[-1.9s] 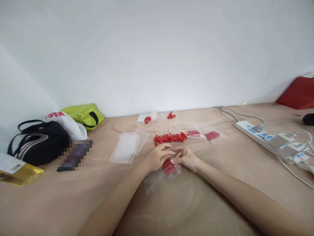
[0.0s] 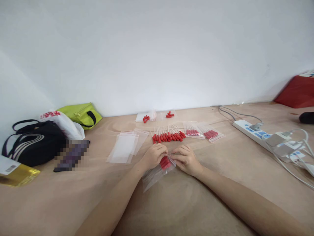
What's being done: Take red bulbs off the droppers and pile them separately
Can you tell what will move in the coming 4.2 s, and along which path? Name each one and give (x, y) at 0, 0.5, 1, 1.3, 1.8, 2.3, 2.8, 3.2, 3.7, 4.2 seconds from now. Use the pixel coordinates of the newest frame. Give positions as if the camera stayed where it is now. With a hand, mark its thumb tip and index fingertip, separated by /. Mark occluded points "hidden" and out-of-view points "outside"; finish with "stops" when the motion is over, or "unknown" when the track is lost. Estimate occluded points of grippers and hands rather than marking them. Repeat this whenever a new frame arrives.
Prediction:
clear zip bag: (158, 174) (159, 176) (160, 178) (164, 174) (166, 165) (167, 164) (168, 165) (166, 168) stops
bunch of red-bulb droppers: hidden hidden hidden hidden hidden (173, 161) (195, 144) (172, 152) (147, 139) (148, 138)
left hand: (166, 153)/(167, 156) (166, 153)/(168, 157) (165, 155)/(169, 157) (162, 179)/(162, 158) (164, 171)/(168, 154) (165, 169)/(168, 156) (165, 170)/(168, 157) (170, 150)/(171, 152) (151, 135)/(147, 133) (150, 135)/(148, 138)
right hand: (173, 159)/(168, 158) (175, 156)/(171, 160) (175, 160)/(173, 162) (177, 164)/(171, 166) (175, 170)/(170, 159) (174, 167)/(176, 163) (197, 143)/(198, 139) (181, 159)/(175, 157) (184, 152)/(180, 152) (181, 155)/(179, 157)

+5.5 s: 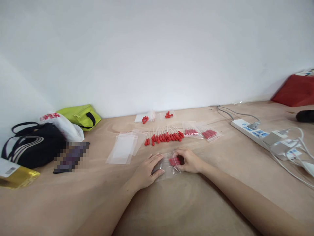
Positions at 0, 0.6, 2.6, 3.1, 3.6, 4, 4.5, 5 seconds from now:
clear zip bag: (166, 167) (165, 165) (159, 164) (159, 164) (162, 167) (133, 150) (111, 159) (111, 159)
bunch of red-bulb droppers: (171, 161) (183, 157) (145, 138) stops
left hand: (163, 171)/(165, 156) (159, 170)/(161, 157) (154, 133)/(148, 134) (152, 147)/(153, 146) (162, 160)/(161, 153) (128, 146)/(127, 148) (117, 147)/(108, 143) (143, 157)/(142, 149)
right hand: (175, 168)/(175, 161) (188, 161)/(181, 158) (179, 153)/(178, 153) (176, 159)/(173, 156) (172, 173)/(166, 164) (174, 168)/(169, 160) (178, 157)/(175, 153) (208, 136)/(208, 136)

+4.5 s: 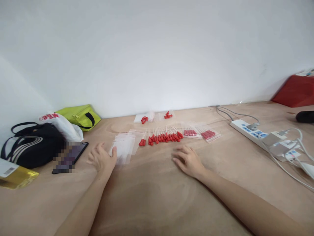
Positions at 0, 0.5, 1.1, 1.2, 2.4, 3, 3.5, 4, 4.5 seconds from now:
clear zip bag: (207, 133) (207, 132) (186, 141) (173, 155) (161, 168) (161, 166) (159, 165) (158, 168) (156, 171)
left hand: (116, 147)/(106, 143) (142, 157)/(141, 149) (135, 153)/(134, 147) (135, 154)/(136, 148) (169, 160)/(173, 159) (167, 157)/(168, 159) (165, 156)/(169, 158) (169, 161)/(167, 164) (166, 162)/(168, 165)
right hand: (176, 158)/(174, 154) (208, 137)/(208, 137) (196, 136)/(196, 142) (183, 145)/(186, 151) (167, 164)/(174, 154) (170, 160)/(171, 158) (172, 161)/(171, 163) (173, 161)/(174, 166) (172, 164)/(173, 167)

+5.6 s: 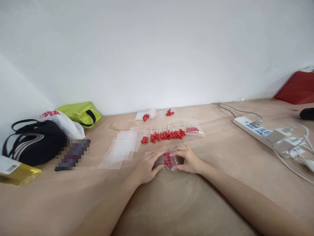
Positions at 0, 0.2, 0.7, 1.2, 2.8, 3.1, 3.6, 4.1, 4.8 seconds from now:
bunch of red-bulb droppers: hidden (168, 158) (173, 158) (195, 140) (143, 138) stops
bunch of red-bulb droppers: hidden hidden hidden (165, 157) (165, 157) (165, 157) (167, 159) (177, 159) (187, 128)
left hand: (163, 166)/(166, 153) (163, 165)/(166, 153) (162, 164)/(165, 153) (161, 163)/(164, 152) (152, 133)/(148, 133) (159, 155)/(160, 150) (162, 170)/(164, 155) (162, 170)/(167, 156) unknown
right hand: (172, 171)/(170, 159) (173, 169)/(173, 160) (173, 164)/(172, 158) (197, 140)/(199, 138) (181, 155)/(176, 152) (180, 160)/(179, 160) (171, 167)/(173, 160) (176, 164)/(176, 161) (184, 130)/(187, 128)

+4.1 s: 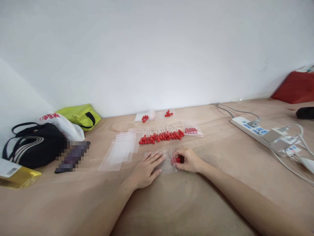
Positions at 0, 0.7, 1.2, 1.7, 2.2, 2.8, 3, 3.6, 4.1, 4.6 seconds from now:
clear zip bag: (164, 163) hidden hidden (165, 161) (160, 167) (120, 150) (116, 155) stops
clear zip bag: (192, 128) (192, 128) (192, 128) (192, 128) (192, 128) (191, 129) (193, 128) (178, 164) (166, 161) (168, 162)
bunch of red-bulb droppers: (176, 160) (186, 129) (180, 132) stops
right hand: (175, 164)/(175, 161) (183, 131)/(185, 129) (177, 135)/(179, 131) (175, 155)/(171, 149) (175, 162)/(170, 157) (190, 131)/(197, 128) (193, 130)/(198, 131) (182, 156)/(180, 150) (178, 157)/(177, 148) (179, 157)/(179, 147)

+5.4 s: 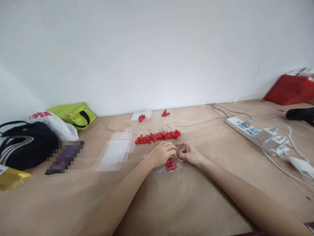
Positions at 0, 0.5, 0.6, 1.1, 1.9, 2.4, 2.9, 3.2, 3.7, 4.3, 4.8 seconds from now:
bunch of red-bulb droppers: hidden hidden hidden hidden hidden hidden hidden (166, 164) (172, 160) (195, 145) (183, 132)
left hand: (174, 155)/(174, 157) (170, 154)/(171, 157) (170, 154)/(171, 157) (172, 157)/(171, 161) (158, 173)/(161, 156) (158, 171)/(161, 156) (158, 170)/(161, 156) (157, 167)/(161, 155) (157, 167)/(161, 155) (155, 166)/(158, 155) (155, 167)/(158, 155)
right hand: (177, 157)/(177, 147) (176, 159)/(171, 159) (174, 158)/(170, 159) (175, 158)/(175, 161) (172, 160)/(170, 158) (172, 158)/(169, 158) (171, 170)/(168, 156) (170, 173)/(166, 162) (178, 164)/(173, 159) (197, 148)/(194, 144) (184, 133)/(182, 131)

